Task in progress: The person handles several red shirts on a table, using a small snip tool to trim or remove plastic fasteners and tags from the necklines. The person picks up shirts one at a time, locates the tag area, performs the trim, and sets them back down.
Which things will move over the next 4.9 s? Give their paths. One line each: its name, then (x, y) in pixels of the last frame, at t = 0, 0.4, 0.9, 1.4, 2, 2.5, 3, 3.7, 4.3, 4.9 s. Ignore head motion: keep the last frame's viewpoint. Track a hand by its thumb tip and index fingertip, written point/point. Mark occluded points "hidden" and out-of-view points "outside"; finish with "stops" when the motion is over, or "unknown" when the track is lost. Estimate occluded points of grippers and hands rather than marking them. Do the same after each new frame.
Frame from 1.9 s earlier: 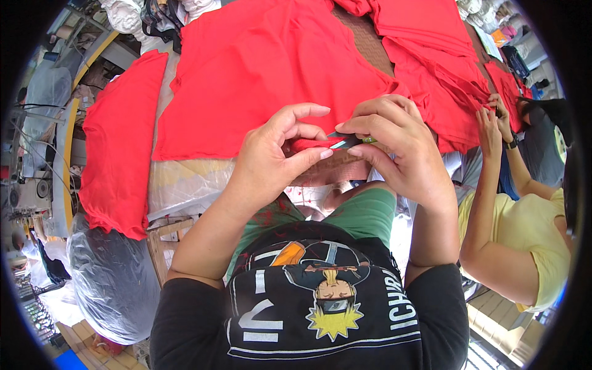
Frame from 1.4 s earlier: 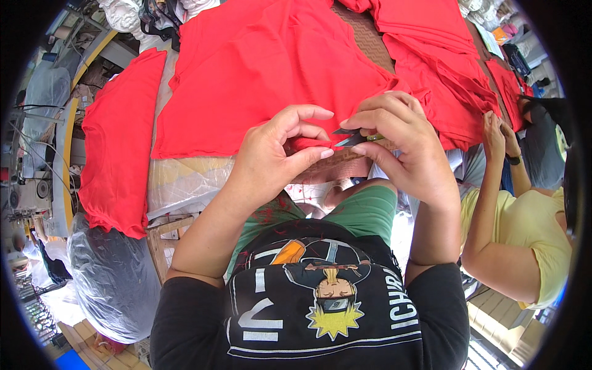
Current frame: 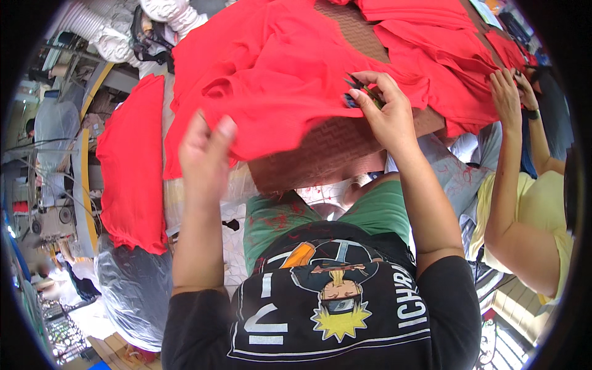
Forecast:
small thread snips: (366, 92) (361, 98) (361, 97) (348, 125) (345, 124) (388, 88) (368, 96) (379, 94) (303, 106) hidden
red shirt: (287, 88) (273, 99) (276, 96) (270, 92) (270, 95) (237, 94) (237, 94) (237, 94) (231, 96) (194, 46)
left hand: (232, 137)/(231, 113) (246, 129)/(235, 105) (236, 129)/(219, 113) (277, 137)/(278, 121) (273, 135)/(275, 125) outside/(475, 359) outside outside (195, 103)/(177, 96) (58, 87)/(98, 59)
right hand: (350, 93)/(355, 78) (351, 98)/(356, 85) (352, 98)/(357, 86) (322, 131)/(324, 103) (321, 124)/(324, 113) (372, 78)/(373, 77) (362, 91)/(365, 85) (367, 88)/(370, 87) (284, 111)/(293, 110) unknown

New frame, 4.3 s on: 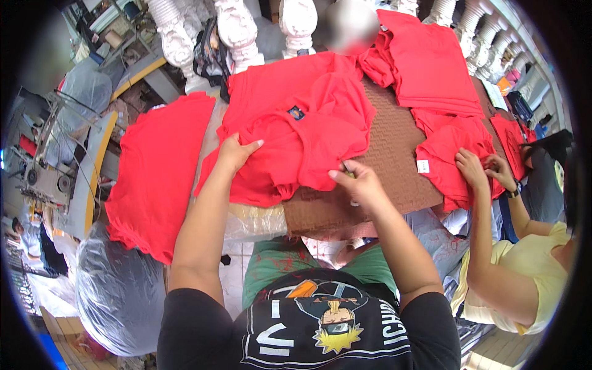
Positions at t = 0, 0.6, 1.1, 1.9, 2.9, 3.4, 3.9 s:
small thread snips: (349, 171) (444, 28) (384, 156) hidden (464, 145) (400, 140) (337, 140)
red shirt: (291, 143) (291, 93) (295, 146) (325, 68) (301, 147) (119, 144) (161, 174)
left hand: (256, 136)/(237, 122) (149, 49)/(189, 49) (216, 172)/(219, 164) (130, 19)/(142, 16) (191, 155)/(201, 143) (39, 203)/(43, 184) (142, 222)/(128, 218)
right hand: (334, 171)/(338, 172) (446, 25)/(438, 31) (369, 153)/(375, 155) (502, 17)/(510, 40) (453, 146)/(450, 145) outside (322, 147)/(323, 141)

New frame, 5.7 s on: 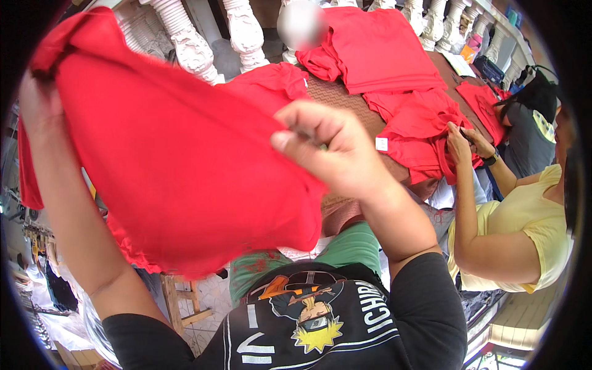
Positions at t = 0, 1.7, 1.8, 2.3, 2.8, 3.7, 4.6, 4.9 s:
small thread snips: (314, 142) (343, 178) (342, 185) (349, 173) (333, 185) (331, 186) (324, 185) (331, 185)
red shirt: (185, 162) (253, 169) (254, 169) (257, 169) (257, 177) (254, 171) stops
right hand: (272, 142)/(270, 138) (334, 186)/(334, 171) (335, 190)/(334, 178) (344, 181)/(343, 168) (328, 187)/(326, 182) (327, 189)/(324, 184) (321, 188)/(321, 182) (323, 190)/(325, 177)

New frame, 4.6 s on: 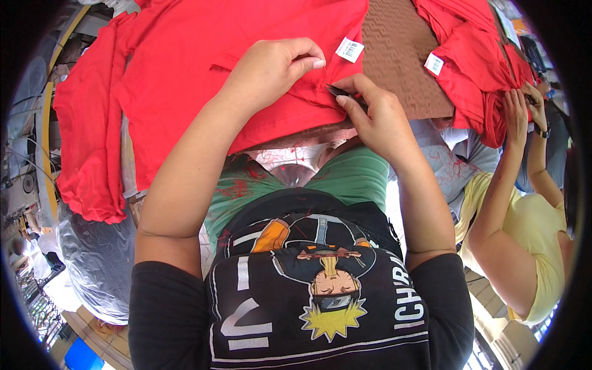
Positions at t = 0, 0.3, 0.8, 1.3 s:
small thread snips: (347, 95) (361, 100) (396, 79) (386, 75)
left hand: (322, 65)/(316, 67) (285, 46)/(292, 94) (339, 78)/(344, 72) (338, 75)/(338, 70)
right hand: (342, 98)/(342, 89) (346, 103)/(352, 85) (373, 80)/(371, 73) (368, 78)/(363, 73)

